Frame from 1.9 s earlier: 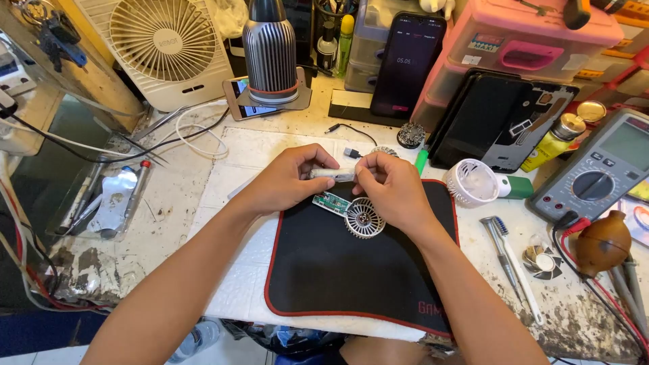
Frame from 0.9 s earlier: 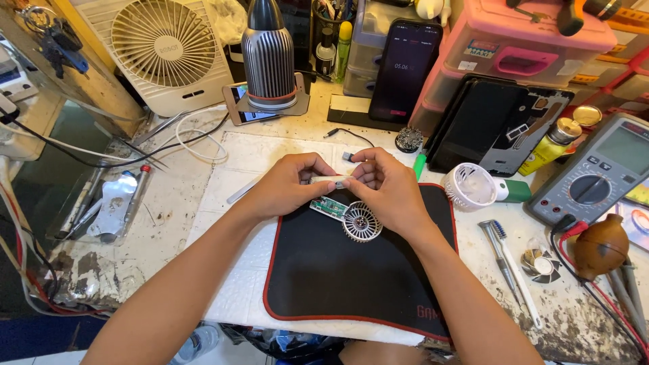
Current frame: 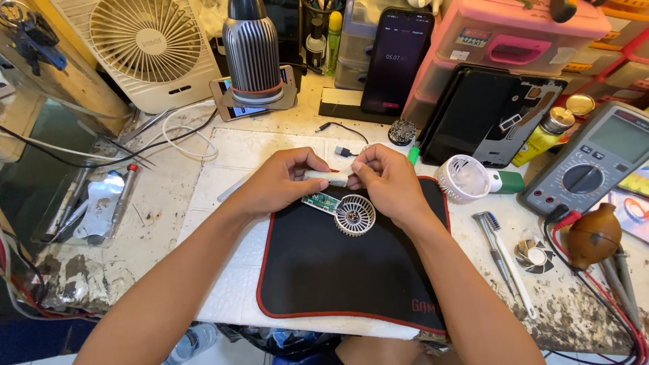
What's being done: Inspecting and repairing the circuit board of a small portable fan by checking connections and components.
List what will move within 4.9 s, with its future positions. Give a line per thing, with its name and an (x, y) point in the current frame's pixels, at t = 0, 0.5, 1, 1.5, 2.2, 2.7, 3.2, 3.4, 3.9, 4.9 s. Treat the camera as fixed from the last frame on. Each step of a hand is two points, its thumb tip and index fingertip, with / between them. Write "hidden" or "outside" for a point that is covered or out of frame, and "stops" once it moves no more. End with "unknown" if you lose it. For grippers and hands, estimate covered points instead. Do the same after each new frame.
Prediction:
small strip of whitish tape: hidden (351, 172) (399, 160) (403, 175) (411, 205) hidden hidden hidden hidden hidden
left hand: (327, 185)/(327, 173) (324, 185)/(323, 173) (321, 173)/(317, 166) (322, 166)/(317, 169) (322, 166)/(319, 168) (318, 165)/(311, 169) (324, 169)/(318, 172) (325, 166)/(319, 169) (325, 169)/(320, 171) (322, 165)/(323, 166)
right hand: (358, 164)/(354, 167) (362, 161)/(359, 166) (405, 143)/(401, 144) (348, 169)/(343, 166) (428, 203)/(425, 209) outside (279, 344)/(276, 351) (275, 342)/(273, 351) (277, 350)/(276, 355) (341, 177)/(339, 173)

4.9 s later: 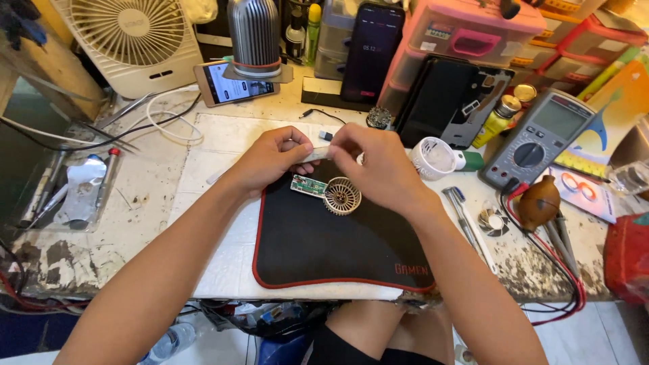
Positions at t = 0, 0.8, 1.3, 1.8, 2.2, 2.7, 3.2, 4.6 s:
tape-wrapped cylindrical battery: (315, 154) (314, 148) (319, 154) (324, 164) (323, 165) (319, 152) (319, 155) (315, 157)
left hand: (312, 147)/(311, 149) (319, 149)/(319, 149) (313, 156)/(327, 153) (316, 161)/(331, 160) (317, 162)/(335, 162) (320, 163)/(324, 156) (322, 163)/(330, 158) (321, 156)/(328, 148)
right hand: (333, 154)/(331, 151) (330, 140)/(329, 142) (340, 147)/(334, 152) (342, 161)/(339, 171) (341, 164)/(339, 172) (333, 157)/(329, 143) (332, 152)/(331, 151) (324, 149)/(324, 151)

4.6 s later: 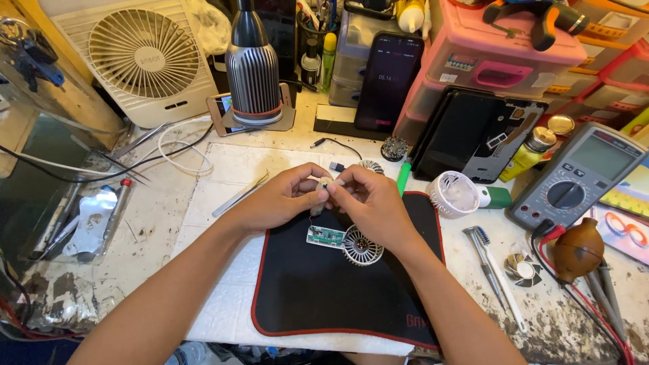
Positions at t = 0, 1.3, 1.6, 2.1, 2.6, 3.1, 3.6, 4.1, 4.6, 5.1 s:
tape-wrapped cylindrical battery: (320, 195) (320, 198) (324, 193) (323, 199) (330, 200) stops
left hand: (327, 194)/(336, 184) (322, 189)/(325, 177) (319, 194)/(328, 177) (327, 209)/(329, 189) (321, 195)/(330, 196) (324, 212)/(329, 189) (324, 214)/(331, 192) (323, 211)/(334, 195) stops
right hand: (330, 187)/(331, 189) (345, 192)/(346, 198) (346, 185)/(341, 190) (335, 199)/(339, 175) (345, 194)/(336, 176) (343, 196)/(340, 163) (339, 204)/(338, 164) (334, 210)/(332, 179) stops

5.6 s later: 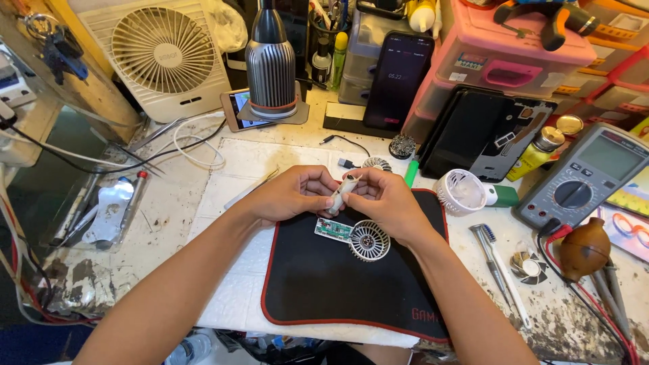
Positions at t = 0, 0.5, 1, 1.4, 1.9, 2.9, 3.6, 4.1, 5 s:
left hand: (334, 205)/(340, 192) (333, 206)/(339, 194) (334, 206)/(342, 195) (334, 204)/(341, 194) (339, 203)/(340, 194) (333, 189)/(336, 188) (339, 195)/(339, 193) (339, 192)/(334, 198) (337, 189)/(334, 191)
right hand: (341, 200)/(344, 178) (340, 204)/(341, 183) (340, 208)/(339, 185) (340, 205)/(340, 186) (350, 202)/(354, 191) (353, 194)/(355, 180) (346, 200)/(352, 191) (349, 199)/(354, 190) (343, 198)/(352, 189)

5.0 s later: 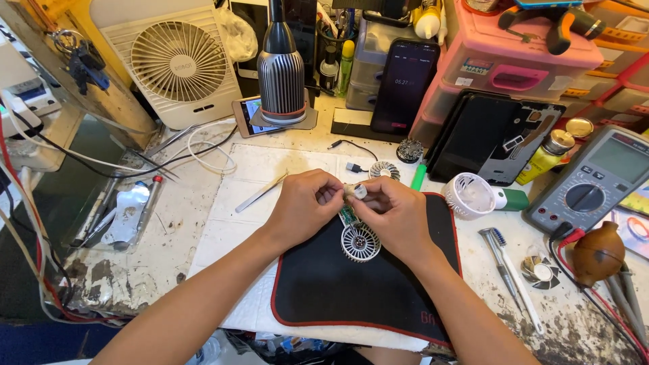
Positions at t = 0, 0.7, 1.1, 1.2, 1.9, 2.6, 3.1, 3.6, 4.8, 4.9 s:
white mini fan housing with green circuit board: (356, 230) (355, 230) (355, 227) (355, 228) (356, 234) (358, 237) (359, 239) (359, 241) (358, 252) (358, 252)
left hand: (345, 190)/(342, 192) (338, 192)/(337, 197) (345, 190)/(345, 186) (347, 191)/(346, 185) (344, 193)/(342, 201) (349, 191)/(350, 187) (347, 194)/(349, 198) (346, 200)/(348, 205) (338, 206)/(338, 213) (340, 206)/(340, 211)
right hand: (351, 199)/(360, 190) (356, 199)/(357, 181) (362, 189)/(367, 178) (359, 190)/(365, 180) (359, 190)/(358, 176) (361, 182)/(368, 172) (364, 183)/(362, 172) (358, 188)/(355, 171) (352, 199)/(348, 182) (352, 195)/(350, 187)

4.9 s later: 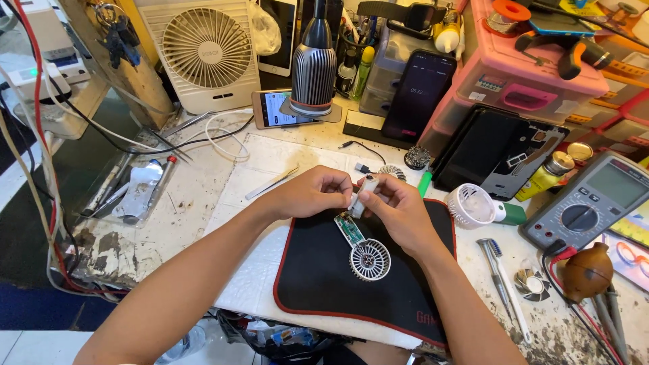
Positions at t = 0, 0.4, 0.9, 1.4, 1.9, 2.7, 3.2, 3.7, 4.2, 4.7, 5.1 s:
left hand: (349, 201)/(349, 206) (364, 202)/(357, 195) (357, 193)/(360, 191) (354, 193)/(355, 194) (353, 191)/(353, 192) (349, 192)/(350, 193) (337, 166)/(343, 163) (363, 214)/(362, 197) (359, 202)/(361, 194) (364, 201)/(369, 194) (360, 198)/(365, 195)
right hand: (361, 192)/(359, 184) (366, 187)/(370, 180) (366, 187)/(368, 177) (370, 189)/(364, 175) (375, 189)/(367, 175) (378, 194)/(366, 179) (373, 201)/(363, 186) (363, 200)/(370, 180) (359, 198)/(364, 181) (368, 203)/(365, 198) (366, 203)/(364, 200)

